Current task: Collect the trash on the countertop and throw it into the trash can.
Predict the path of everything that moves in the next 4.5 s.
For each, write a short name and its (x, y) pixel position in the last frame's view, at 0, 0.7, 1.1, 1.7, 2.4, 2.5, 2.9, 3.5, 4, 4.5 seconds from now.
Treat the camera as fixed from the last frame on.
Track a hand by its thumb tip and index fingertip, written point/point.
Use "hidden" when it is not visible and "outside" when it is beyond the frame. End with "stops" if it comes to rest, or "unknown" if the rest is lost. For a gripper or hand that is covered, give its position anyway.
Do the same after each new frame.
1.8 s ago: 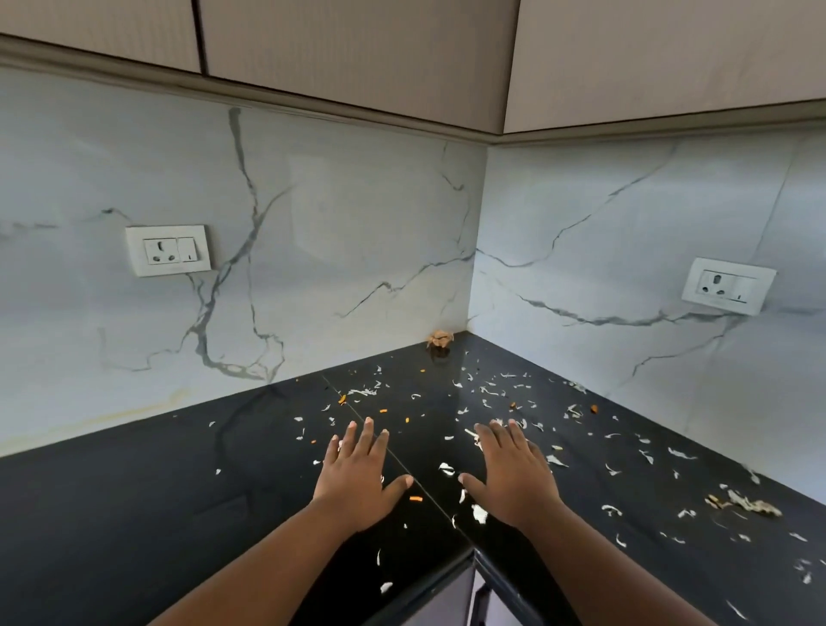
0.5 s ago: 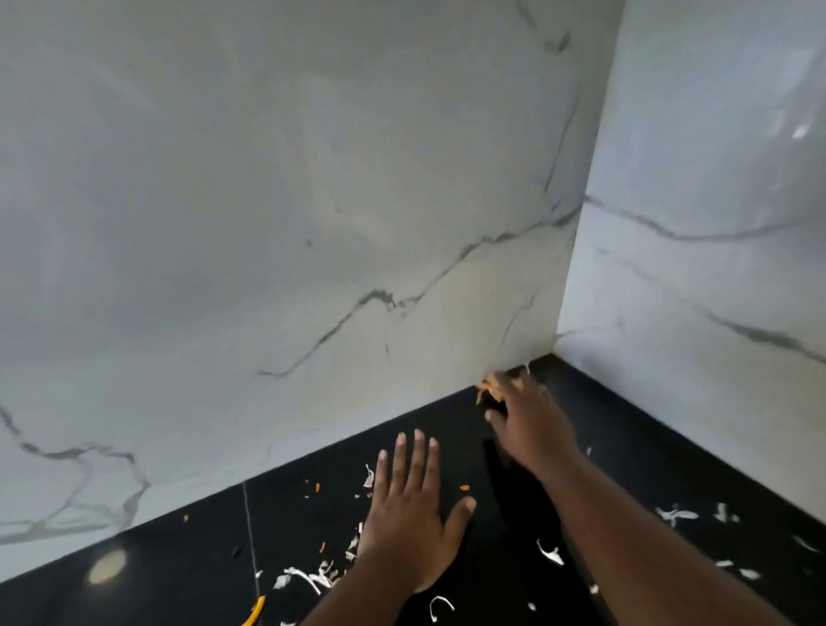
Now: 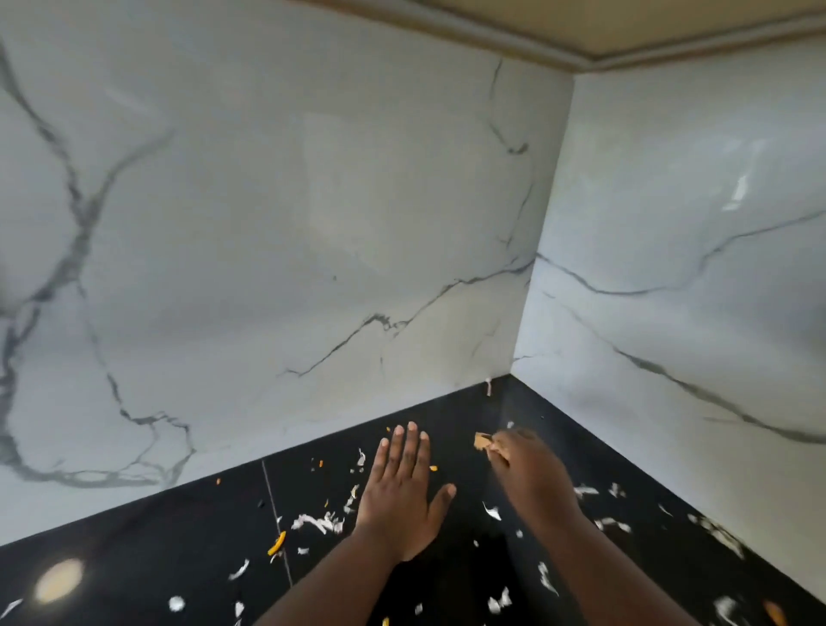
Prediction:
crumpled orange-brown scrap: (484, 443) outside outside hidden outside outside outside hidden hidden hidden
left hand: (452, 481)/(420, 432) outside unknown
right hand: (491, 447)/(492, 446) outside outside unknown

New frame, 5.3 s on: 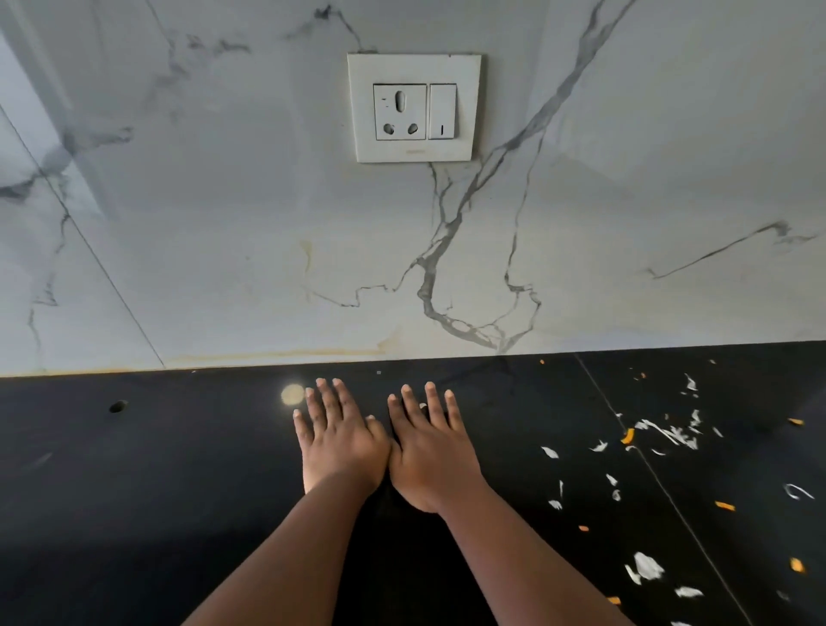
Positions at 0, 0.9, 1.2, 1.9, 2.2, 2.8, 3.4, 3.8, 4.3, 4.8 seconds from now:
white and orange vegetable shreds: (658, 490) (658, 490) (658, 490) (625, 578) (678, 620) (678, 620) (666, 577) (676, 596) (722, 468) (701, 571)
left hand: (362, 413)/(328, 376) (341, 399)/(297, 386) (343, 403)/(301, 389) (430, 463)/(417, 396) (430, 545)/(405, 440) (465, 604)/(389, 486) (523, 562)/(451, 463) (479, 521)/(448, 460) (474, 515)/(450, 456) (488, 485)/(459, 421)
right hand: (385, 424)/(391, 388) (397, 386)/(455, 366) (449, 411)/(509, 399) outside/(612, 602) outside outside (617, 595)/(716, 531) outside/(520, 597) (595, 553)/(635, 512) (553, 396)/(585, 364)

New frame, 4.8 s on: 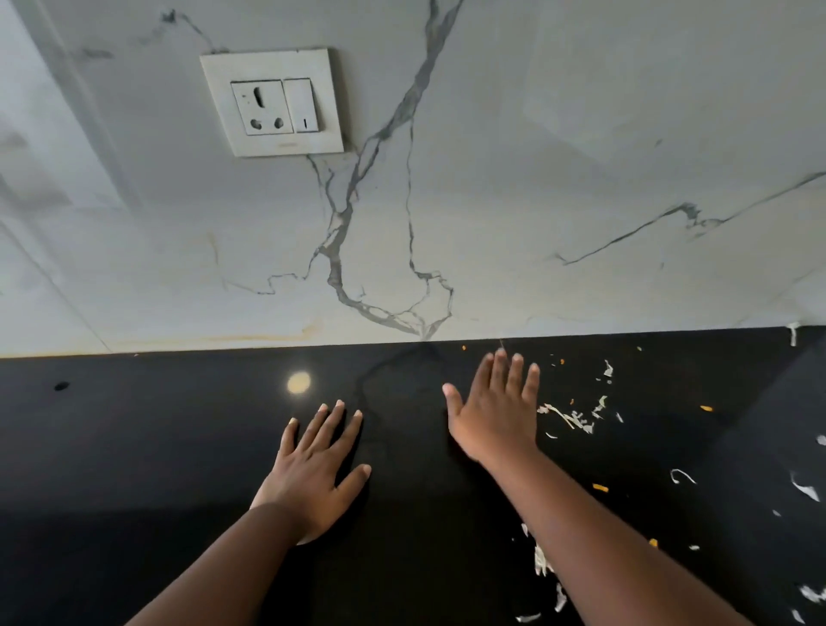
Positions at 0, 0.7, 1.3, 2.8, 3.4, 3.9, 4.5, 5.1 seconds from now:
white and orange vegetable shreds: (549, 549) (551, 537) (547, 533) (584, 541) (553, 547) (695, 608) outside outside
left hand: (364, 462)/(358, 403) (366, 460)/(360, 402) (372, 462)/(360, 405) (368, 460)/(360, 404) (365, 450)/(355, 401) (365, 452)/(354, 406) outside/(550, 535) outside/(582, 548)
right hand: (452, 381)/(494, 350) (462, 357)/(483, 354) (583, 354)/(591, 352) (455, 551)/(465, 492) (406, 519)/(468, 454) (565, 567)/(657, 541) outside outside

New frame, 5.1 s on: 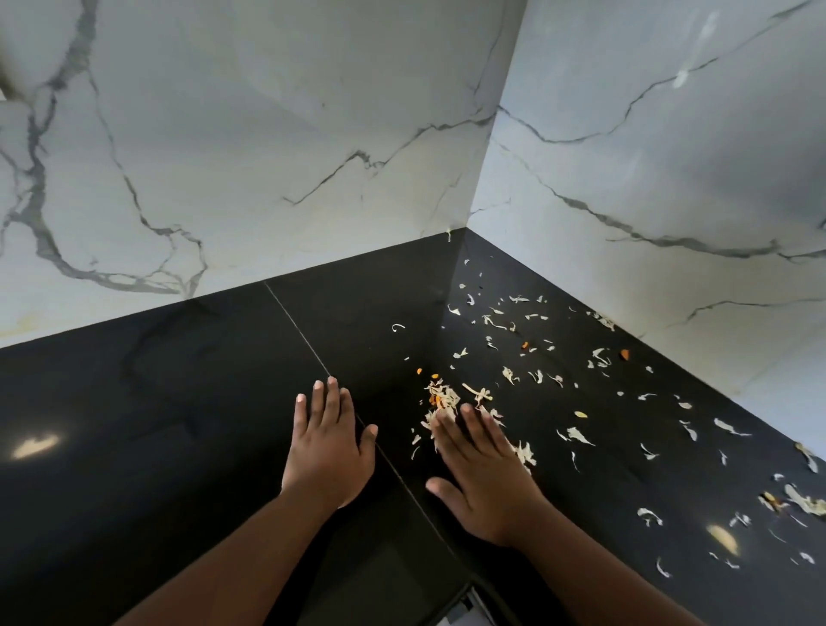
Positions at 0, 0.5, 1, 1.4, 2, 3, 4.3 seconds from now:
white and orange vegetable shreds: (445, 403) (488, 404) (459, 393) (450, 420) (497, 391) (487, 350) (483, 329)
left hand: (372, 419)/(341, 380) (365, 417)/(336, 378) (337, 360)/(316, 328) (339, 358)/(317, 334) (409, 303)/(391, 275) (420, 297)/(396, 273) (410, 301)/(393, 274)
right hand: (428, 479)/(437, 432) (397, 408)/(431, 365) (340, 355)/(338, 327) (402, 335)/(444, 313) (506, 288)/(518, 277) (467, 268)/(469, 251) (470, 320)/(449, 293)

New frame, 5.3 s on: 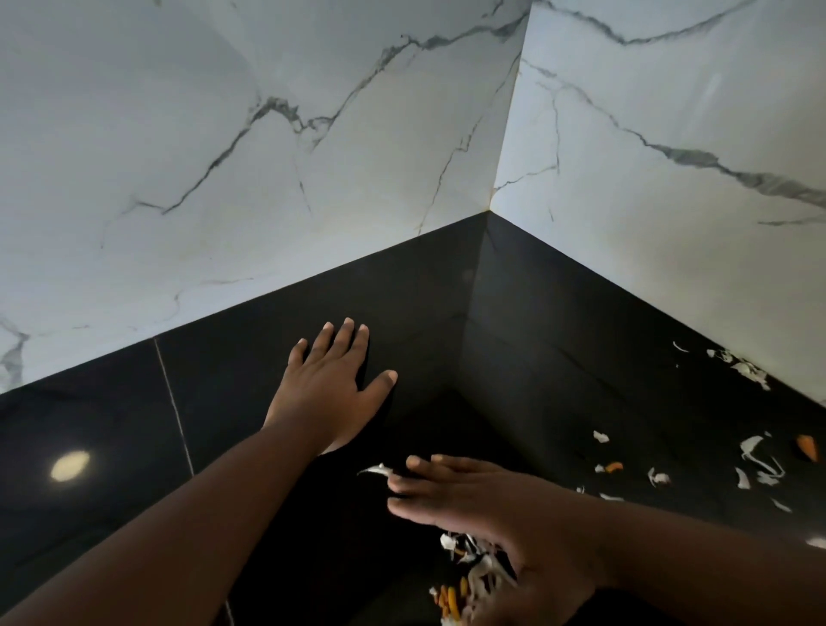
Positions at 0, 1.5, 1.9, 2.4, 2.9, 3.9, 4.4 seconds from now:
white and orange vegetable shreds: (471, 574) outside outside outside outside outside outside
left hand: (389, 367)/(363, 317) (506, 441)/(477, 372) (535, 447)/(488, 360) (544, 453)/(496, 364) (538, 448)/(492, 363) (520, 475)/(499, 401) outside/(566, 600)
right hand: (441, 612)/(385, 482) outside (775, 433)/(745, 343) (706, 441)/(671, 355) (668, 389)/(652, 327) outside unknown

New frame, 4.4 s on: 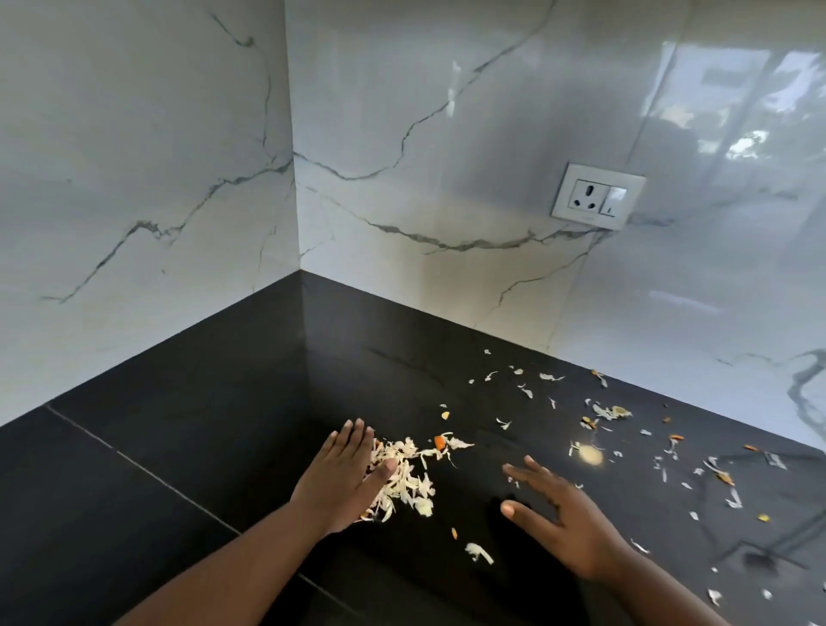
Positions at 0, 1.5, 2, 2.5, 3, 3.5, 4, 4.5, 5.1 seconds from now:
left hand: (391, 461)/(368, 420) outside/(598, 551) (591, 591)/(480, 555) (605, 584)/(482, 543) (621, 594)/(475, 541) (603, 587)/(480, 542) outside/(685, 575) outside/(724, 577) outside/(685, 622)
right hand: (510, 513)/(500, 465) outside outside (631, 620)/(624, 500) (511, 555)/(515, 453) outside outside outside (751, 489)/(723, 421)

